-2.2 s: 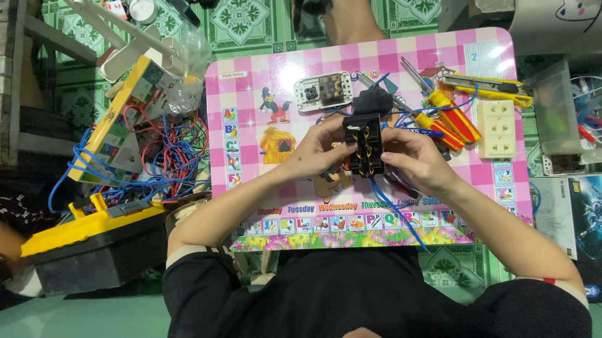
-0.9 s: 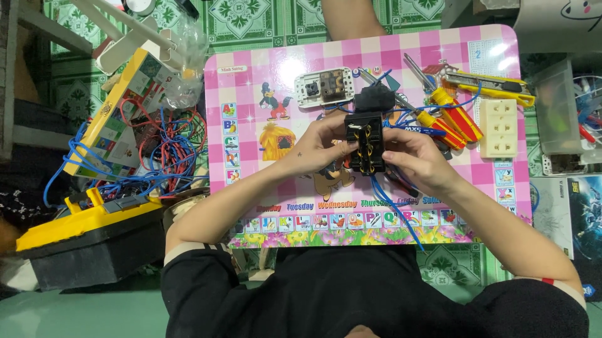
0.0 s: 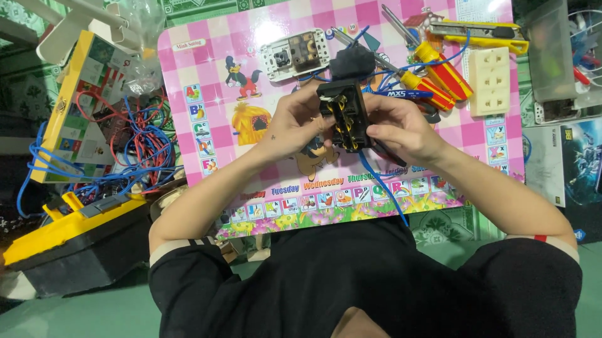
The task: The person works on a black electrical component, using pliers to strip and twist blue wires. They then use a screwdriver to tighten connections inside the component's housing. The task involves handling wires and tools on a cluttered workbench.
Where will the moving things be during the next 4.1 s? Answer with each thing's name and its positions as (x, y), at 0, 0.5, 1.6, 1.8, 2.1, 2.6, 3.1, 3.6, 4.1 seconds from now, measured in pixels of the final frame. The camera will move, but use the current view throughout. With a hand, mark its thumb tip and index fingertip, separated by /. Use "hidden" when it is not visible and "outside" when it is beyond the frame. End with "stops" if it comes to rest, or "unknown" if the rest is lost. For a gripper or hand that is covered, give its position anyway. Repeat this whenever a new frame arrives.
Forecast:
black socket block with brass contacts: (344, 116) (342, 114) (337, 92) (337, 89) (338, 92) (316, 72) (289, 68) (330, 121) (314, 132)
short blue wires: (378, 178) (368, 181) (368, 174) (375, 168) (376, 170) (379, 147) (388, 139) (380, 129) (351, 141)
left hand: (339, 119)/(345, 93) (336, 114)/(345, 92) (325, 96)/(321, 63) (326, 91)/(327, 64) (328, 98)/(329, 77) (305, 80)/(302, 55) (270, 78)/(265, 57) (327, 113)/(328, 84) (349, 124)/(348, 112)
right hand: (367, 130)/(353, 117) (367, 131)/(354, 118) (374, 107)/(371, 97) (378, 101)/(376, 91) (378, 102)/(378, 93) (354, 128)/(353, 118) (372, 130)/(362, 117) (375, 125)/(369, 88) (347, 148)/(350, 123)

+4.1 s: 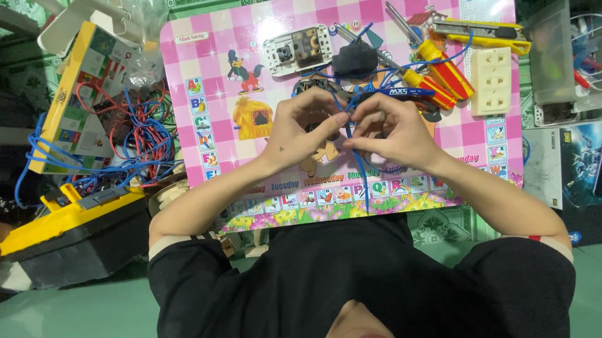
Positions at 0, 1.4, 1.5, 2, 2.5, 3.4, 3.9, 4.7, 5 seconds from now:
short blue wires: (352, 136) (342, 112) (341, 111) (358, 128) (352, 125) stops
left hand: (350, 119)/(350, 107) (331, 88)/(328, 89) (324, 82)/(322, 86) (350, 125)/(347, 121) (349, 128)/(345, 122) (353, 137)/(347, 125) (344, 120)/(337, 115) (346, 129)/(342, 125) (342, 124)/(340, 124)
right hand: (347, 144)/(351, 119) (358, 127)/(362, 127) (358, 127)/(363, 127) (362, 106)/(367, 114) (352, 132)/(350, 124) (350, 147)/(345, 142) (354, 131)/(353, 126) stops

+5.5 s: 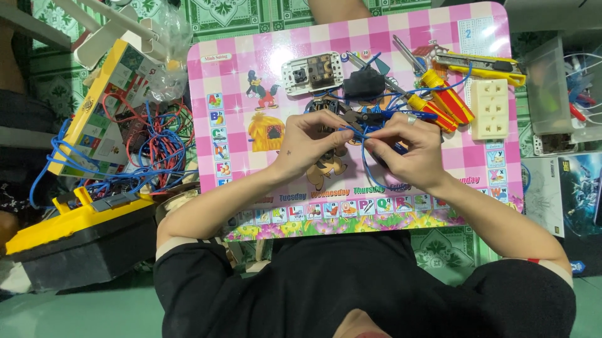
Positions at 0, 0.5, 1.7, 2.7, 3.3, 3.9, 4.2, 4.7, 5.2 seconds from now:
black socket block with brass contacts: (323, 139) (326, 134) (331, 104) (337, 123) (349, 128) (358, 125) (357, 119) stops
short blue wires: (360, 134) (369, 129) (373, 131) (372, 131) (373, 135) (385, 172) (372, 177) (367, 182) (370, 182)
left hand: (355, 136)/(351, 130) (355, 138)/(347, 117) (351, 137)/(325, 79) (340, 160)/(319, 99) (349, 160)/(343, 128) (358, 165)/(342, 99) (358, 157)/(340, 102) (359, 163)/(346, 99) (359, 159)/(344, 97)
right hand: (368, 139)/(368, 137) (380, 133)/(378, 129) (380, 134)/(386, 130) (379, 131)/(386, 129) (381, 139)/(379, 133) (368, 140)/(373, 135) (366, 142)/(380, 102) (367, 134)/(367, 117) (367, 133)/(368, 122)

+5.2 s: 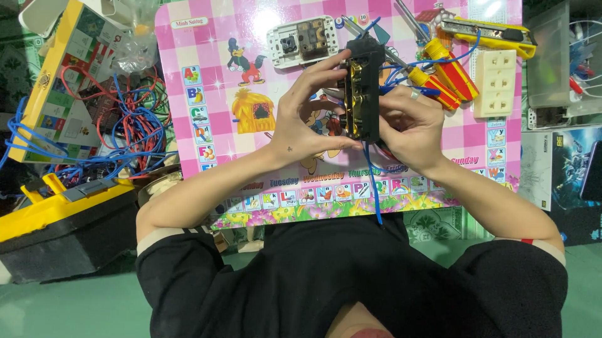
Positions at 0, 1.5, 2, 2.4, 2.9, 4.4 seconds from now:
black socket block with brass contacts: (363, 96) (362, 93) (368, 108) (363, 99) (366, 109) (363, 107)
short blue wires: (370, 167) (403, 153) (404, 168) (402, 163) (401, 164) (378, 109)
left hand: (361, 144)/(345, 72) (361, 140)/(347, 73) (367, 152)/(352, 90) (362, 148)/(351, 89) (353, 115)/(353, 91) (352, 111)/(350, 61)
right hand: (367, 113)/(369, 100) (373, 114)/(374, 104) (365, 113)/(369, 101) (364, 113)/(371, 106) (361, 118)/(371, 107) (383, 105)/(391, 99)

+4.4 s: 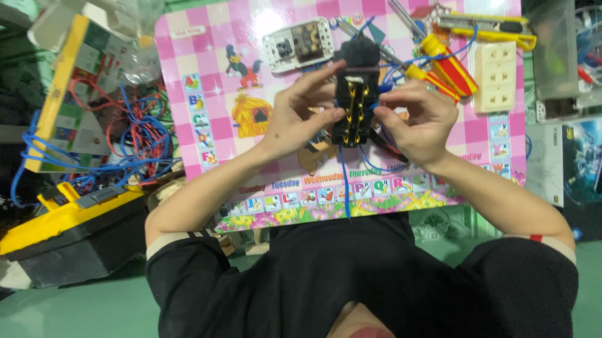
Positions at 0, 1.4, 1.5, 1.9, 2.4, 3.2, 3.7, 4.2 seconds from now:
black socket block with brass contacts: (356, 107) (350, 108) (352, 110) (356, 114) (347, 112) (341, 108) (343, 107) (346, 112)
short blue wires: (373, 109) (367, 111) (369, 112) (325, 177) (371, 116) (366, 112) (369, 114) (367, 118)
left hand: (346, 112)/(340, 62) (346, 118)/(347, 76) (349, 121)/(351, 81) (346, 129)/(354, 100) (341, 119)/(338, 79) (336, 109)/(337, 74) (337, 110)/(335, 69) (341, 113)/(342, 71)
right hand: (377, 104)/(385, 98) (373, 111)/(376, 105) (374, 111)/(377, 98) (381, 116)/(376, 109) (382, 103)/(382, 106) (374, 108)/(372, 102) (375, 107)/(373, 110) (374, 110)/(369, 112)

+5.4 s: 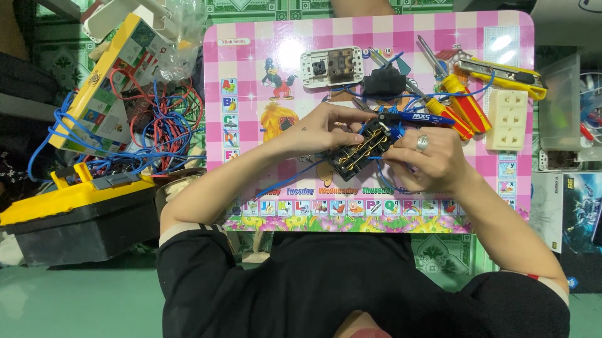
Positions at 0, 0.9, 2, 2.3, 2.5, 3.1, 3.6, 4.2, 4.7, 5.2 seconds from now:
black socket block with brass contacts: (362, 148) (361, 148) (363, 151) (360, 149) (362, 151) (360, 147) (362, 136) (362, 133) (364, 125) (366, 123)
short blue wires: (376, 159) (376, 159) (377, 160) (376, 159) (378, 159) (372, 155) (373, 148) (369, 148) hidden hidden
left hand: (364, 139)/(375, 117) (363, 139)/(371, 117) (366, 141)/(377, 118) (364, 141)/(376, 116) (366, 139)/(378, 117) (363, 136)/(370, 114) (369, 133)/(374, 106) (362, 149)/(372, 111) (368, 149)/(379, 105) (370, 136)/(373, 101)
right hand: (387, 156)/(382, 156) (386, 154)/(385, 157) (389, 152)/(386, 157) (384, 155)/(383, 155) (384, 153)/(385, 154) (380, 152)/(379, 153) (378, 145)/(378, 145) (374, 146)/(373, 147) (374, 140)/(378, 138) (374, 136)/(380, 133)

